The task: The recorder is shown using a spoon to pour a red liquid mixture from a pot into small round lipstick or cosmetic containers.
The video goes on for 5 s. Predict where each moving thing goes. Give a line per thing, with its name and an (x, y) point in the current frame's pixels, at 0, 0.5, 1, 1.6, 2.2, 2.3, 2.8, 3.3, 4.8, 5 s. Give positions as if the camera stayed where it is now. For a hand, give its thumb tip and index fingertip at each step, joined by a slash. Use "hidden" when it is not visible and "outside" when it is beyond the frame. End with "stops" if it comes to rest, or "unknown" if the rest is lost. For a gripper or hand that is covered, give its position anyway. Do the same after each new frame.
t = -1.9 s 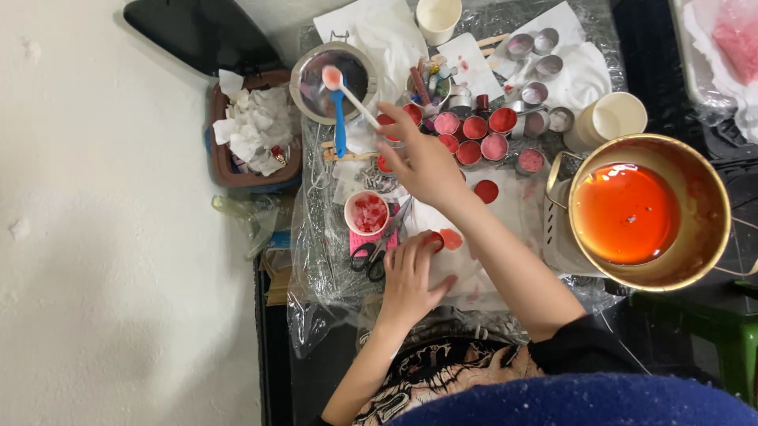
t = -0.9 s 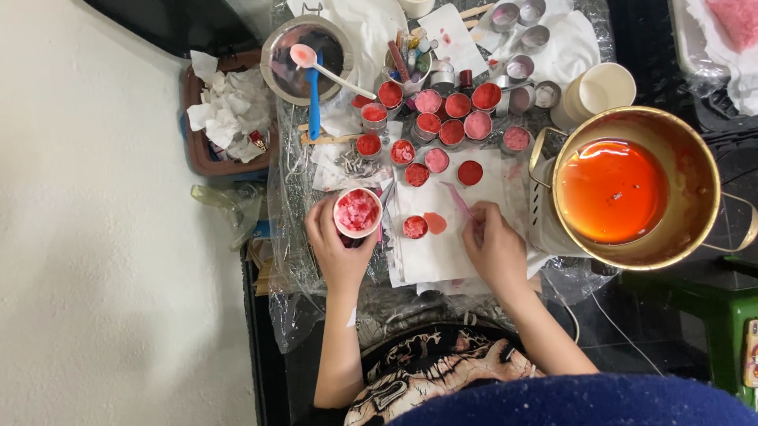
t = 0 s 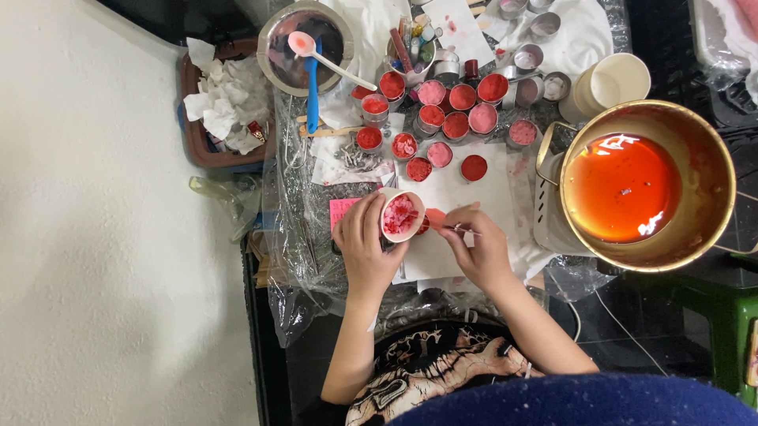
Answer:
paper cup of pink and red wax flakes: (402, 217) (401, 218) (401, 219) (368, 215) (346, 210) (345, 210) (348, 209) (366, 215) (345, 212) (347, 211)
pink tweezers: (457, 230) (441, 226) (427, 240) (452, 212) (451, 210) (448, 211) (449, 216) (455, 222) (462, 208) (454, 216)
left hand: (408, 234)/(380, 197) (406, 236)/(381, 201) (409, 237)/(383, 202) (391, 234)/(347, 201) (368, 226)/(320, 198) (368, 226)/(321, 197) (369, 225)/(323, 197) (386, 232)/(342, 201) (369, 227)/(320, 200) (371, 226)/(323, 200)
right hand: (442, 230)/(452, 220) (429, 224)/(434, 219) (417, 240)/(424, 235) (455, 208)/(455, 209) (446, 208)/(454, 208) (443, 208)/(451, 206) (440, 215)/(448, 214) (445, 219)/(451, 217) (459, 202)/(467, 201) (453, 215)/(465, 210)

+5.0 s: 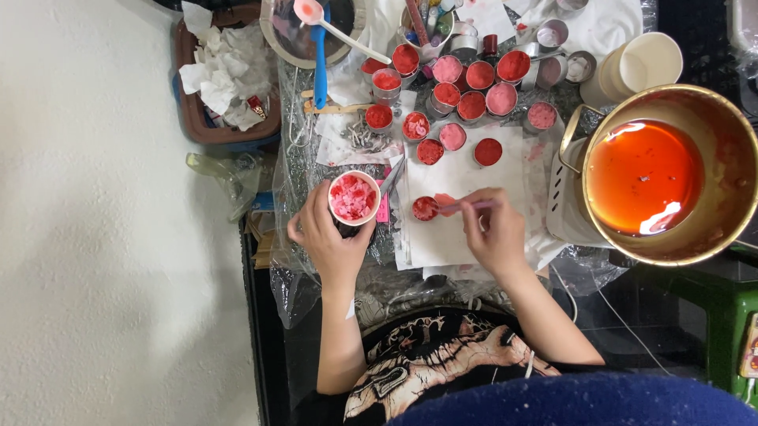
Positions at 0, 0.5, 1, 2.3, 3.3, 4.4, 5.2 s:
paper cup of pink and red wax flakes: (354, 198) (357, 198) (356, 199) (357, 198) (385, 207) (351, 194) (353, 195)
pink tweezers: (464, 206) (462, 213) (458, 212) (464, 214) (452, 225) (452, 212) (447, 211)
left hand: (377, 213)/(327, 184) (380, 214)/(330, 185) (380, 215)/(330, 185) (380, 214)/(332, 184) (398, 223)/(363, 193) (372, 208)/(325, 183) (374, 208)/(328, 182)
right hand: (463, 205)/(477, 200) (453, 210)/(462, 206) (453, 209)/(457, 207) (458, 213)/(467, 210) (438, 227)/(447, 224) (445, 217)/(448, 210) (444, 215)/(451, 208)

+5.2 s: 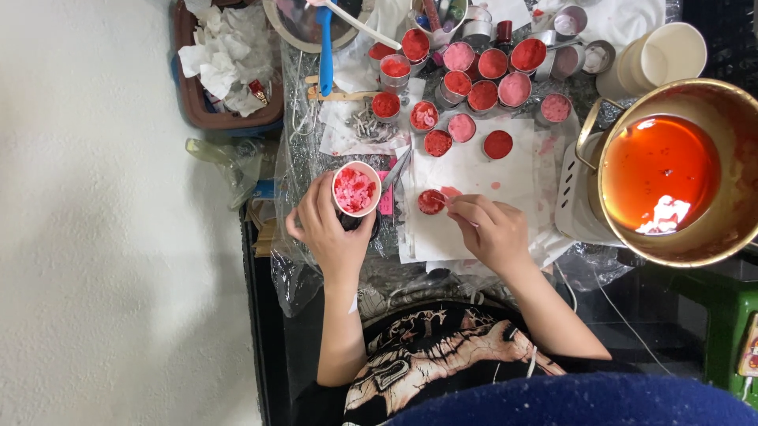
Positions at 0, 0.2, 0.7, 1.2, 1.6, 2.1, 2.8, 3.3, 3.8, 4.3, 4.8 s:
paper cup of pink and red wax flakes: (355, 189) (355, 189) (360, 192) (397, 202) (331, 185) (317, 181) stops
pink tweezers: (452, 207) (456, 208) (479, 207) (461, 221) (474, 207) (463, 220) (490, 213) (489, 213) (493, 213) (491, 211) (501, 205)
left hand: (377, 202)/(330, 176) (374, 203)/(329, 176) (381, 207)/(333, 179) (408, 215)/(374, 187) (362, 199)/(302, 175) (349, 195)/(278, 172) (436, 215)/(424, 180) (432, 212)/(424, 187) (433, 221)/(412, 177) (430, 217)/(415, 181) (428, 216)/(415, 188)
right hand: (449, 211)/(457, 205) (454, 209)/(460, 205) (477, 204)/(482, 201) (443, 213)/(453, 212) (475, 205)/(481, 201) (459, 220)/(464, 216) (489, 210)/(494, 205) (487, 211)/(493, 205) (492, 211)/(497, 206) (492, 210)/(497, 205) (504, 201)/(505, 195)

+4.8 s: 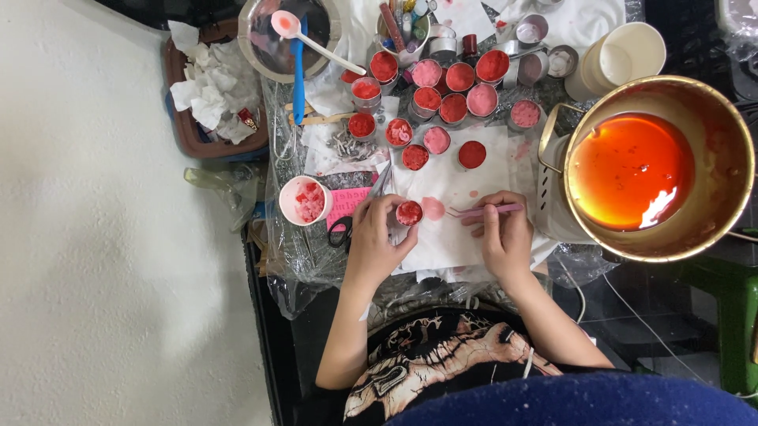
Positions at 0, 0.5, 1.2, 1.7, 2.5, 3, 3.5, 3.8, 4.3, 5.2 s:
pink tweezers: (487, 211) (490, 210) (466, 218) (472, 211) outside (474, 251) (463, 242) (463, 242) (461, 233) (457, 233)
small metal tin of red wax with flakes: (407, 213) (400, 213) (409, 219) (415, 222) (391, 190) (378, 140) (357, 136) (353, 138) (353, 141) (402, 140)
left hand: (416, 226)/(400, 200) (407, 229)/(392, 203) (412, 236)/(400, 207) (417, 239)/(408, 211) (398, 208)/(379, 178) (390, 155)/(367, 123) (367, 151)/(344, 118) (363, 151)/(338, 118) (362, 153)/(335, 119) (375, 148)/(347, 111)
right hand: (489, 206)/(490, 200) (492, 206)/(494, 199) (466, 218)/(460, 221) (440, 226)/(467, 223) (705, 218)/(722, 239) (469, 247)/(468, 224) (463, 236)/(464, 223) (459, 244)/(467, 231) (463, 236)/(470, 227) (452, 239)/(460, 228)

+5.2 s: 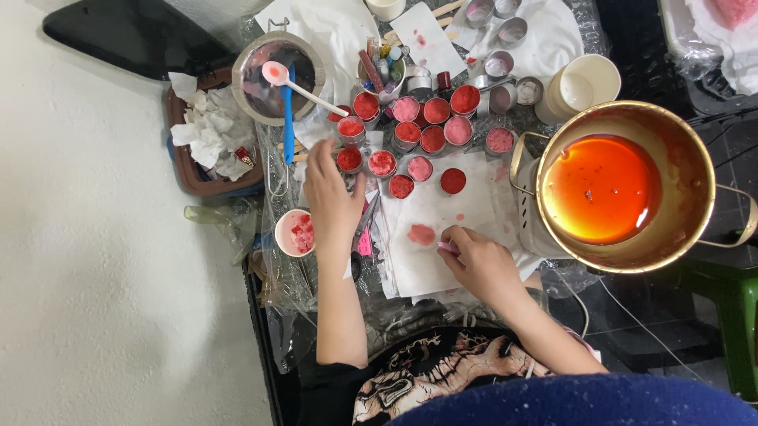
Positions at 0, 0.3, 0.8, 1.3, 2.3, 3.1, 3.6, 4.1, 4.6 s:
pink tweezers: (448, 246) (450, 227) (476, 226) stops
small metal tin of red wax: (348, 159) (348, 167) (402, 195) (380, 209) (347, 226) (508, 210) (594, 205) (599, 207) (588, 209)
long white plastic spoon: (303, 91) (303, 91) (303, 91) (303, 91) (452, 191) (678, 229) (703, 233) (693, 234) (696, 233)
left hand: (360, 172)/(330, 140) (360, 175)/(335, 147) (406, 212)/(377, 175) (381, 226)/(349, 191) (351, 235)/(336, 206) (479, 224)/(471, 180) (556, 223)/(557, 178) (573, 226)/(558, 178) (569, 225)/(553, 179)
right hand: (441, 252)/(449, 241) (453, 240)/(452, 224) (496, 278)/(502, 260) (480, 274)/(481, 259) (543, 235)/(541, 219) outside outside outside outside

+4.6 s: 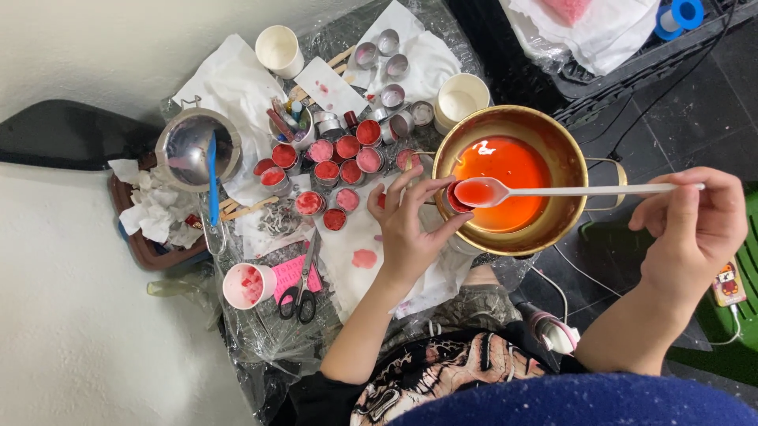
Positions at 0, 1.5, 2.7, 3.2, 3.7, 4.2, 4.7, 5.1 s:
paper cup of pink and red wax flakes: (249, 285) (249, 285) (249, 285) (249, 285) (249, 285) (249, 285) (242, 282) (313, 265)
pink tweezers: (407, 234) (407, 234) (407, 234) (407, 234) (407, 234) (407, 234) (383, 228) (408, 247)
small metal tin of red wax: (458, 198) (446, 196) (357, 236) (347, 245) (362, 248) (371, 256) stops
long white plastic spoon: (573, 191) (587, 175) (537, 168) stops
left hand: (470, 214)/(440, 179) (457, 215)/(421, 186) (373, 246)/(335, 223) (367, 253)/(330, 238) (362, 267)/(329, 244) (276, 280)/(229, 284) (271, 279)/(208, 285) (337, 272)/(281, 261)
right hand: (687, 179)/(678, 183) (710, 175)/(693, 172) (540, 208)/(566, 200) (348, 264)/(352, 211) (369, 260)/(374, 211) (393, 247)/(383, 221) (394, 235)/(381, 220) (392, 254)/(400, 242)

